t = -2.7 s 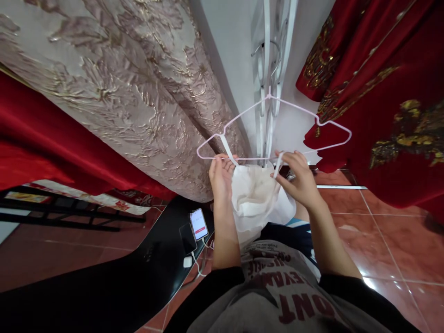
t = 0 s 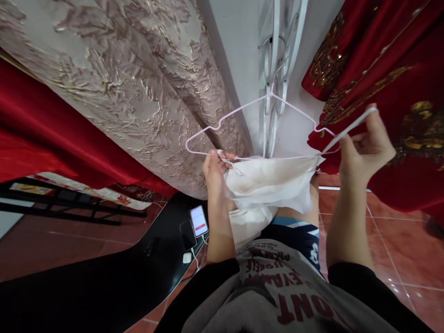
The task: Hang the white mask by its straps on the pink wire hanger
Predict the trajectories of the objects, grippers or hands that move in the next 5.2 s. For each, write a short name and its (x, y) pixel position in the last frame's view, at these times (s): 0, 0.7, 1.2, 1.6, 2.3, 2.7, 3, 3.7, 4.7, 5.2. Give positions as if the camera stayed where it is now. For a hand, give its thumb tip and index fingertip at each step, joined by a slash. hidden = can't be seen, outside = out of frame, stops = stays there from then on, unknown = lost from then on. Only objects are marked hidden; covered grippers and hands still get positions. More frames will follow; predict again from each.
white strapped fabric piece (mask): (269, 185) (258, 195) (255, 197) (260, 194) (265, 193) (262, 191) (264, 196) (266, 191) (263, 197) (253, 196)
pink wire hanger: (268, 130) (280, 131) (278, 132) (283, 130) (274, 133) (276, 131) (273, 132) (267, 131) (275, 131) (282, 131)
left hand: (212, 144)/(221, 159) (217, 160)/(218, 157) (226, 138)/(228, 138) (224, 150)/(226, 153) (218, 151)/(219, 159) (224, 156)/(228, 158) (212, 156)/(224, 152) (220, 153)/(226, 159) (227, 157)/(235, 161) (222, 151)/(216, 141)
right hand: (341, 136)/(364, 114) (289, 163)/(288, 160) (285, 169)/(285, 161) (285, 173)/(286, 161) (324, 140)/(334, 129) (272, 169)/(268, 167) (274, 167)/(269, 167) (318, 155)/(319, 147) (289, 161)/(290, 149) (297, 159)/(297, 146)

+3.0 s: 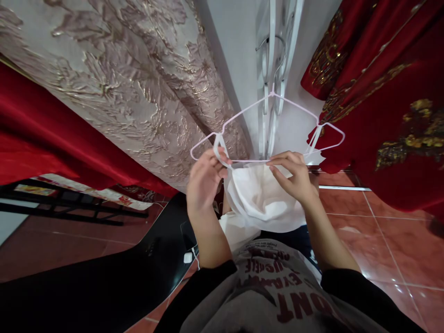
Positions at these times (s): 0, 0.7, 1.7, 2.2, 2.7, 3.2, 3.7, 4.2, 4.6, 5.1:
white strapped fabric piece (mask): (262, 196) (263, 191) (261, 198) (251, 197) (258, 193) (279, 185) (257, 191) (262, 191) stops
pink wire hanger: (271, 132) (264, 131) (273, 131) (280, 131) (280, 131) (271, 131) (272, 130) (278, 132) (267, 130) (264, 132)
left hand: (209, 157)/(221, 153) (217, 153)/(223, 159) (225, 157)/(233, 161) (220, 152)/(214, 141) (217, 146)/(221, 150) (210, 149)/(216, 158) (216, 153)/(224, 158) (185, 145)/(188, 140) (214, 152)/(224, 160) (207, 149)/(218, 159)
right hand: (272, 167)/(267, 167) (316, 155)/(317, 146) (287, 161)/(288, 149) (295, 159)/(296, 146) (289, 166)/(292, 148) (338, 139)/(345, 128) (277, 172)/(272, 160) (282, 168)/(278, 157) (296, 164)/(297, 151) (333, 131)/(348, 113)

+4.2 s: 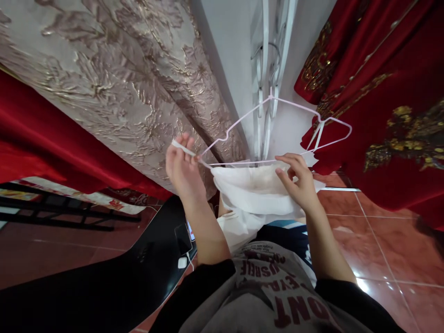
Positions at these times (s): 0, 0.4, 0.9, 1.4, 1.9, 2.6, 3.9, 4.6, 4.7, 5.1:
pink wire hanger: (273, 134) (263, 133) (260, 134) (262, 135) (271, 134) (273, 131) (272, 134) (257, 135) stops
left hand: (181, 147)/(184, 142) (210, 154)/(220, 162) (204, 150)/(214, 161) (211, 154)/(221, 161) (213, 148)/(209, 140) (222, 157)/(225, 159) (224, 165)/(227, 169) (210, 156)/(220, 162) stops
right hand: (278, 170)/(274, 159) (291, 166)/(292, 153) (325, 134)/(338, 117) (276, 171)/(280, 159) (280, 164)/(286, 151) (298, 161)/(310, 145) (277, 170)/(275, 160) unknown

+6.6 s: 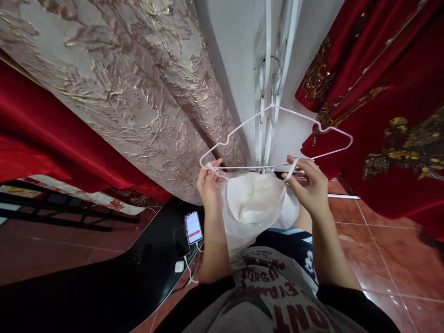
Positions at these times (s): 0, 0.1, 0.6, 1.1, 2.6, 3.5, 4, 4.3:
white strapped fabric piece (mask): (255, 202) (253, 200) (252, 200) (252, 199) (267, 191) (262, 195) (265, 197) (264, 199)
pink wire hanger: (273, 141) (278, 141) (275, 141) (277, 139) (260, 138) (263, 140) (266, 142) (268, 143)
left hand: (216, 167)/(216, 165) (207, 166)/(205, 164) (220, 146)/(220, 153) (226, 149)/(220, 156) (222, 152)/(226, 158) (222, 152)/(223, 164) (219, 155)/(220, 167) (217, 155)/(217, 168)
right hand: (283, 174)/(284, 160) (286, 172)/(289, 157) (276, 173)/(278, 158) (275, 174)/(276, 160) (298, 144)/(312, 147) (303, 154)/(321, 157) (311, 159)/(331, 162) (313, 164)/(337, 165)

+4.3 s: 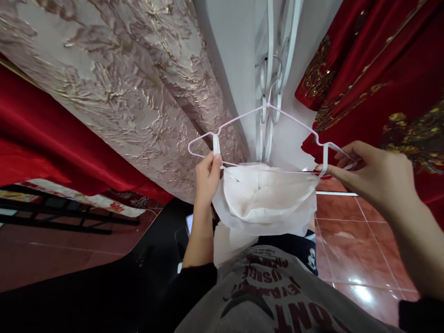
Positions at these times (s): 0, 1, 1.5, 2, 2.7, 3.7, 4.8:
white strapped fabric piece (mask): (268, 198) (259, 199) (258, 197) (256, 200) (259, 200) (279, 196) (253, 201)
left hand: (219, 154)/(219, 168) (221, 150)/(217, 165) (233, 160)/(235, 169) (227, 168)/(223, 159) (228, 162)/(230, 166) (230, 158)/(229, 164) (218, 144)/(210, 130)
right hand: (316, 162)/(338, 163) (305, 172)/(313, 159) (274, 172)/(268, 155) (261, 172)/(256, 166) (264, 178)/(259, 168) (352, 153)/(346, 156) (283, 169)/(286, 170)

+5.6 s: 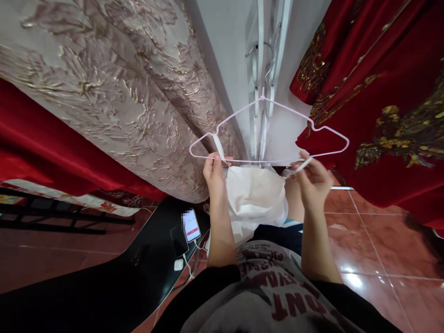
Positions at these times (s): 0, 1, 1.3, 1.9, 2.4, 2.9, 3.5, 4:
white strapped fabric piece (mask): (255, 196) (252, 196) (252, 194) (248, 196) (255, 196) (268, 190) (246, 199) (249, 199)
pink wire hanger: (266, 134) (263, 136) (269, 135) (259, 134) (255, 135) (254, 134) (266, 134) (269, 135)
left hand: (219, 153)/(222, 157) (217, 157)/(221, 160) (226, 170)/(233, 175) (215, 156)/(224, 162) (214, 153)/(221, 162) (212, 153)/(218, 163) (192, 166)/(195, 162) (208, 137)/(213, 147)
right hand: (295, 165)/(300, 155) (262, 179)/(262, 163) (267, 174)/(271, 160) (260, 181)/(265, 161) (286, 164)/(286, 170) (349, 147)/(349, 142) (280, 165)/(279, 164) (278, 170)/(279, 165)

